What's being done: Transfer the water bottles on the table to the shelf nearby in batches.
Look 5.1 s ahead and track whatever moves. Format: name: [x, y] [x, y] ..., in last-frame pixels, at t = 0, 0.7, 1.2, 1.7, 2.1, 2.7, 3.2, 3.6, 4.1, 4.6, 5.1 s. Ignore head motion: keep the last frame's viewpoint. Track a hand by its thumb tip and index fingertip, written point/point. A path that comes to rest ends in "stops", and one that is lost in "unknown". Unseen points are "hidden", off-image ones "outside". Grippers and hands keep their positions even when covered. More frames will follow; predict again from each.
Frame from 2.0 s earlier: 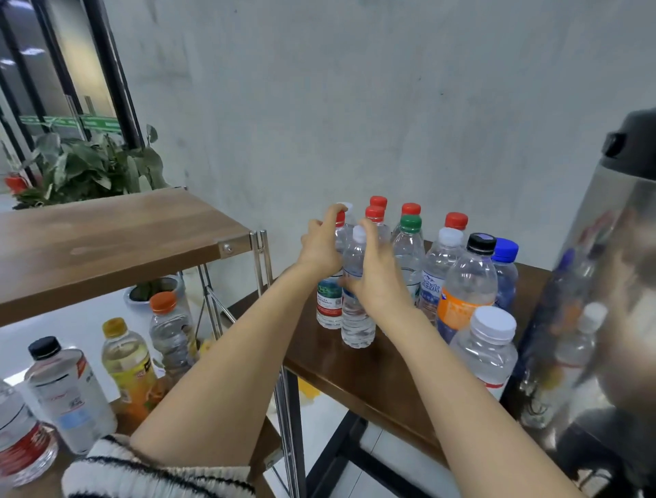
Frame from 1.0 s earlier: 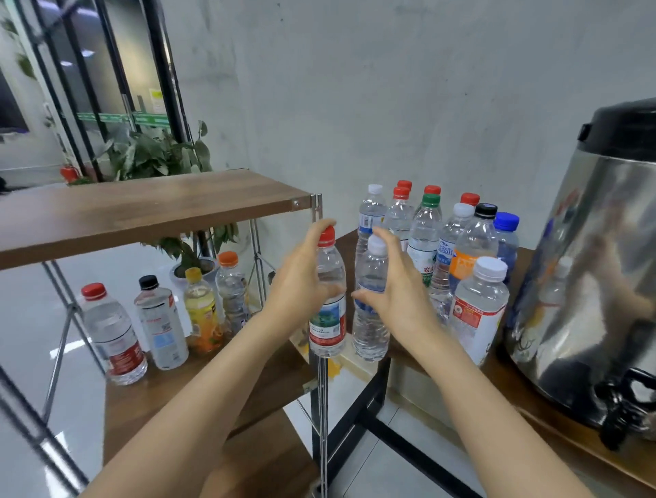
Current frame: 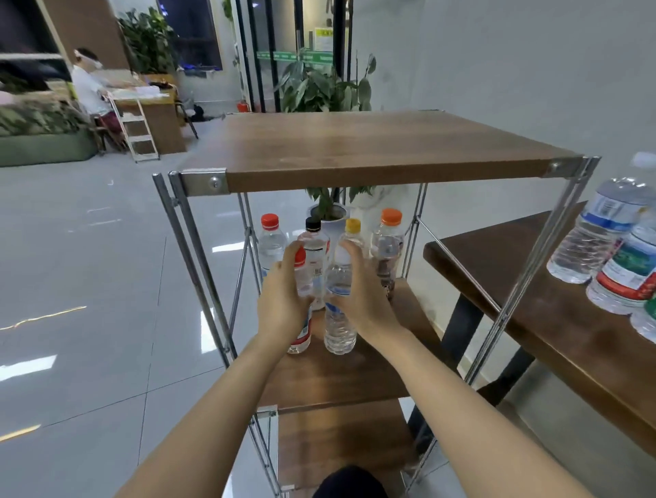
red-capped water bottle with landscape label: [299, 305] [279, 288] stops
white-capped water bottle with blue and yellow label: [340, 302] [313, 288] stops
black-capped bottle with orange label: outside outside outside outside outside outside outside outside [549, 302] [378, 297] [369, 286]
short white-capped bottle with red and white label: outside outside outside outside outside outside outside outside [626, 365] [434, 318] [401, 297]
left hand: [320, 288]/[303, 242] [292, 276]/[271, 230] [338, 286]/[333, 234] [597, 333]/[640, 259] outside outside outside outside [581, 322]/[601, 208] [404, 293]/[383, 228] [383, 285]/[367, 231]
right hand: [319, 291]/[334, 241] [296, 284]/[305, 236] [363, 289]/[368, 236] outside outside outside outside outside [583, 368]/outside [414, 319]/[449, 260] [385, 299]/[415, 243]

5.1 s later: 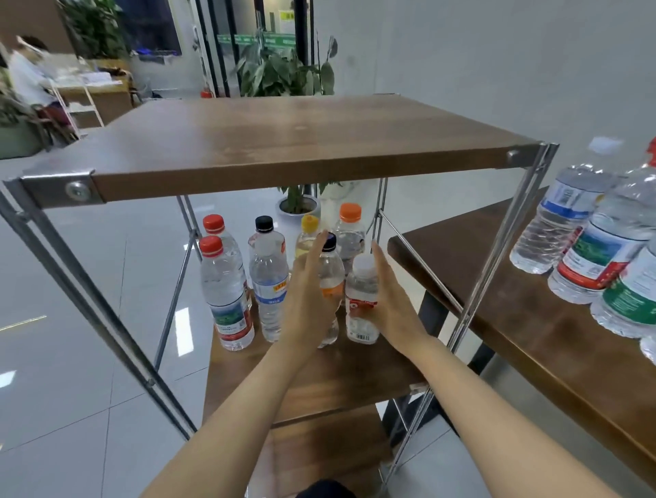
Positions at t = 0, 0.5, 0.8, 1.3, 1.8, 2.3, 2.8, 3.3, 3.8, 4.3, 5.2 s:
black-capped bottle with orange label: [328, 290] [323, 278] [323, 277] [318, 272] stops
short white-capped bottle with red and white label: [362, 300] [353, 291] [353, 289] [358, 274] stops
green-capped water bottle: [630, 287] [630, 287] [630, 287] [630, 287] [630, 287] [630, 287] outside outside [480, 308] [283, 321] [236, 323]
white-capped water bottle with blue and white label: outside outside outside outside outside outside outside outside [617, 351] [337, 333] [270, 320]
left hand: [343, 288]/[320, 230] [338, 273]/[313, 223] [339, 272]/[314, 218] [387, 305]/[397, 256] outside outside outside outside [528, 322]/[544, 203] [307, 320]/[276, 249] [247, 317]/[213, 260]
right hand: [346, 303]/[374, 241] [336, 300]/[357, 245] [348, 294]/[351, 247] [399, 299]/[400, 253] outside outside outside outside [561, 322]/outside [317, 324]/[336, 260] [249, 320]/[260, 262]

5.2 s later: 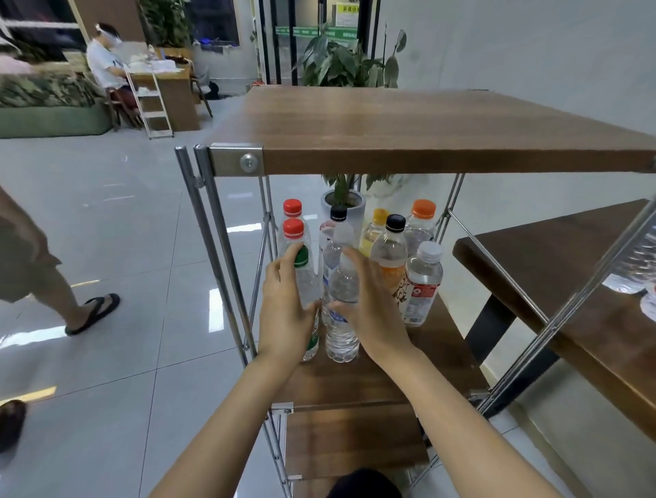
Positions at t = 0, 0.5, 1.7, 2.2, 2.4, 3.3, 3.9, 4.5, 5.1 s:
white-capped water bottle with blue barcode label: [636, 257] [636, 257] [636, 257] outside outside outside [468, 324] [409, 316] [407, 311]
red-capped water bottle with landscape label: outside outside outside outside outside outside [569, 357] [459, 320] [445, 308]
left hand: [322, 301]/[298, 242] [360, 303]/[346, 230] outside outside outside outside [513, 325]/[521, 235] [422, 314]/[420, 253] [417, 312]/[417, 251]
right hand: [325, 303]/[342, 249] [377, 297]/[396, 235] outside outside outside outside [541, 342]/[613, 259] [447, 301]/[469, 262] [431, 293]/[459, 239]

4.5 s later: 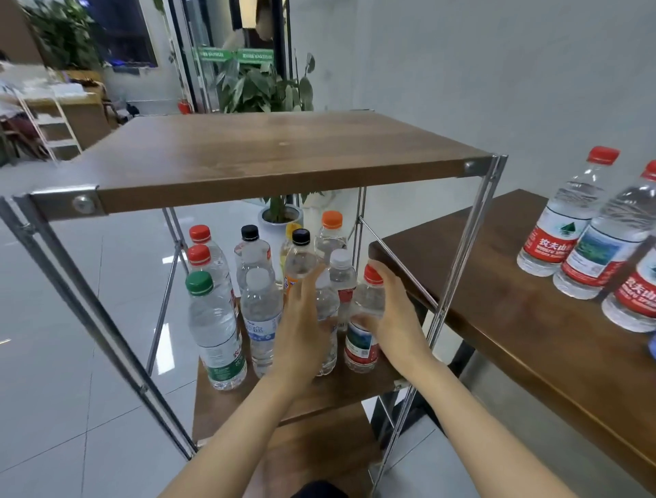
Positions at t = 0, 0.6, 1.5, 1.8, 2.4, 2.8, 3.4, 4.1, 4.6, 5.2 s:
white-capped water bottle with blue barcode label: [324, 323] [323, 318] [320, 304] stops
red-capped water bottle with landscape label: [365, 319] [353, 310] [356, 301] stops
red-capped water bottle with red and white label: [636, 287] [636, 287] [636, 287] [636, 287] outside [651, 271] [498, 311] [250, 361] [219, 371] [219, 377]
blue drink bottle: outside outside outside outside outside outside [595, 332] [293, 366] [263, 368] [272, 364]
left hand: [335, 319]/[321, 263] [331, 319]/[320, 261] outside outside outside outside [538, 324]/[554, 230] [274, 363]/[243, 293] [237, 368]/[210, 305] [263, 373]/[237, 305]
right hand: [352, 304]/[363, 265] [338, 298]/[356, 245] outside outside outside outside [543, 316]/[643, 248] [272, 367]/[299, 297] [244, 378]/[259, 307] [277, 368]/[284, 303]

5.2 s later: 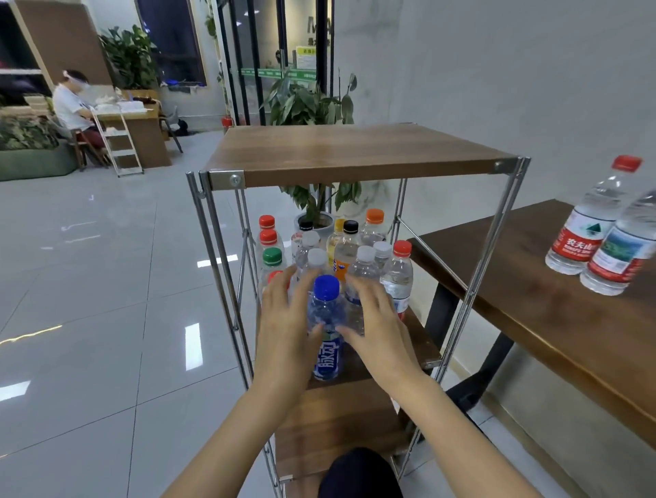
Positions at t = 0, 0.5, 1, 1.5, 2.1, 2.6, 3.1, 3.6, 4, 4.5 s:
red-capped water bottle with red and white label: [590, 217] [590, 217] [590, 217] [596, 220] [605, 238] [545, 277] [410, 315] [383, 317] [379, 313] [380, 312]
red-capped water bottle with landscape label: [625, 246] [625, 246] [625, 246] [638, 237] [649, 256] [600, 298] [449, 319] [416, 312] stops
left hand: [326, 326]/[315, 266] [527, 328]/[551, 281] [617, 212]/[651, 162] [622, 220]/[638, 158] [622, 241]/[655, 176] [581, 288]/[596, 195] [433, 315]/[426, 249] [403, 306]/[387, 262] [393, 306]/[379, 258] [360, 381]/[362, 349]
right hand: [336, 324]/[345, 271] [541, 314]/[554, 271] outside [633, 220]/outside [634, 245]/outside [574, 288]/outside [430, 313]/[467, 249] [400, 304]/[423, 257] [395, 302]/[422, 254] [382, 345]/[432, 296]

